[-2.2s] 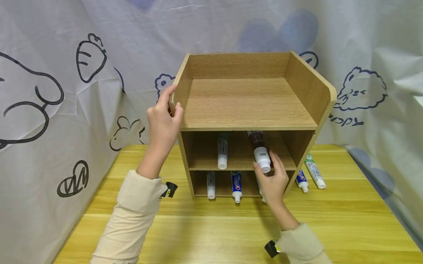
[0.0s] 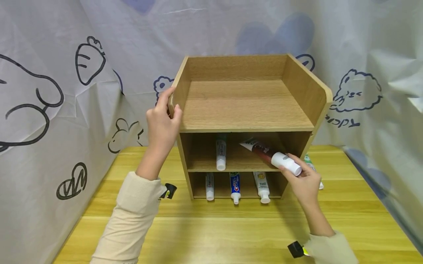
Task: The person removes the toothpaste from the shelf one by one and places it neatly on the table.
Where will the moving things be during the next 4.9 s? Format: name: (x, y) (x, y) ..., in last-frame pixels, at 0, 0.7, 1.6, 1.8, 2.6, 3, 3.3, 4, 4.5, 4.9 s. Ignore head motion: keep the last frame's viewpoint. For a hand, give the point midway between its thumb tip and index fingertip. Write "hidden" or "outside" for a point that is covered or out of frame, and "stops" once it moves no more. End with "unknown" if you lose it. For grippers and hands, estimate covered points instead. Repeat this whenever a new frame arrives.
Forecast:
maroon and white toothpaste tube: (270, 155) (279, 160) (299, 170) (300, 171) (319, 180) (331, 186) (340, 187) (345, 185) (347, 175) (347, 175)
right hand: (281, 160) (293, 163) (316, 170) (318, 169) (335, 174) (344, 179) (350, 180) (353, 180) stops

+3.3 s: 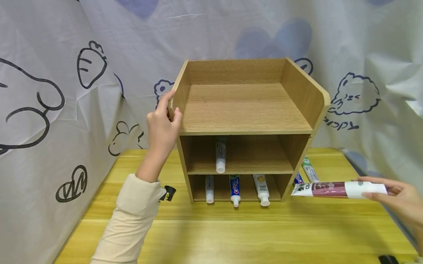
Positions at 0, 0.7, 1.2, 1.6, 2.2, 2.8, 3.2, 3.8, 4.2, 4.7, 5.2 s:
maroon and white toothpaste tube: (339, 189) (341, 188) (346, 178) (346, 178) (339, 180) (334, 176) (328, 174) (325, 171) (324, 171) (329, 177) (329, 177)
right hand: (349, 182) (352, 182) (354, 178) (354, 180) (343, 179) (339, 179) (334, 182) (332, 180) (329, 182) (338, 175) (340, 155)

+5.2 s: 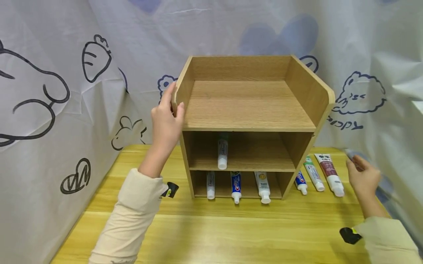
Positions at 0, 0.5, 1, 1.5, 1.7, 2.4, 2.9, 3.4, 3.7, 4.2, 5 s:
green and white toothpaste tube: (223, 150) (223, 150) (223, 150) (223, 150) (223, 150) (223, 150) (223, 150) (222, 153) (222, 153) (221, 156) (219, 164)
left hand: (179, 95) (178, 102) (180, 120) (193, 147) (199, 157) (224, 166) (225, 160) (225, 161) (224, 162) (220, 167) (214, 174)
right hand: (343, 155) (342, 131) (343, 107) (336, 90) (329, 90) (319, 90) (322, 94) stops

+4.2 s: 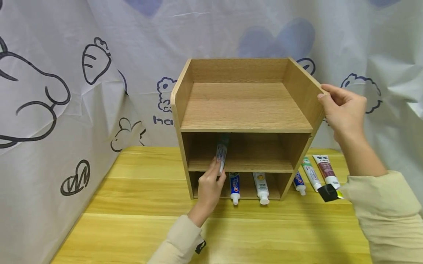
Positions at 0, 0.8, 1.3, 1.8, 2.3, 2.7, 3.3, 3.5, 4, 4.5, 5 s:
green and white toothpaste tube: (221, 154) (219, 161) (220, 168) (224, 179) (230, 187) (229, 198) (217, 202) (212, 202) (198, 202) (180, 204) (167, 205)
left hand: (220, 164) (215, 171) (211, 178) (211, 188) (213, 196) (210, 199) (199, 195) (194, 194) (182, 195) (168, 197) (155, 199)

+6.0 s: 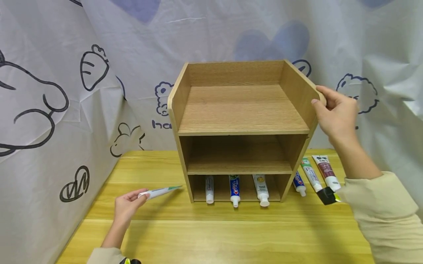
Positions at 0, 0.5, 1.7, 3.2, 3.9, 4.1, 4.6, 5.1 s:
green and white toothpaste tube: (159, 192) (168, 185) (181, 179) (183, 182) stops
left hand: (150, 189) (163, 184) (182, 184) (181, 186) (194, 200) (197, 204) (211, 204) (211, 193)

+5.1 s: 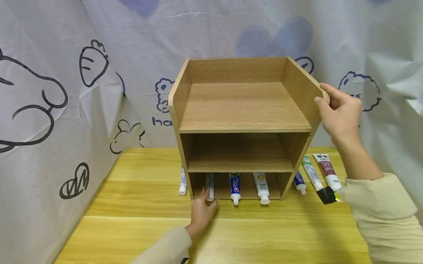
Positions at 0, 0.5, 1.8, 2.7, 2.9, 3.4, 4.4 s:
green and white toothpaste tube: (210, 183) (210, 184) (207, 189) (206, 193) (205, 193) (201, 193) (195, 195)
left hand: (212, 191) (212, 190) (206, 194) (201, 199) (200, 199) (194, 200) (183, 199)

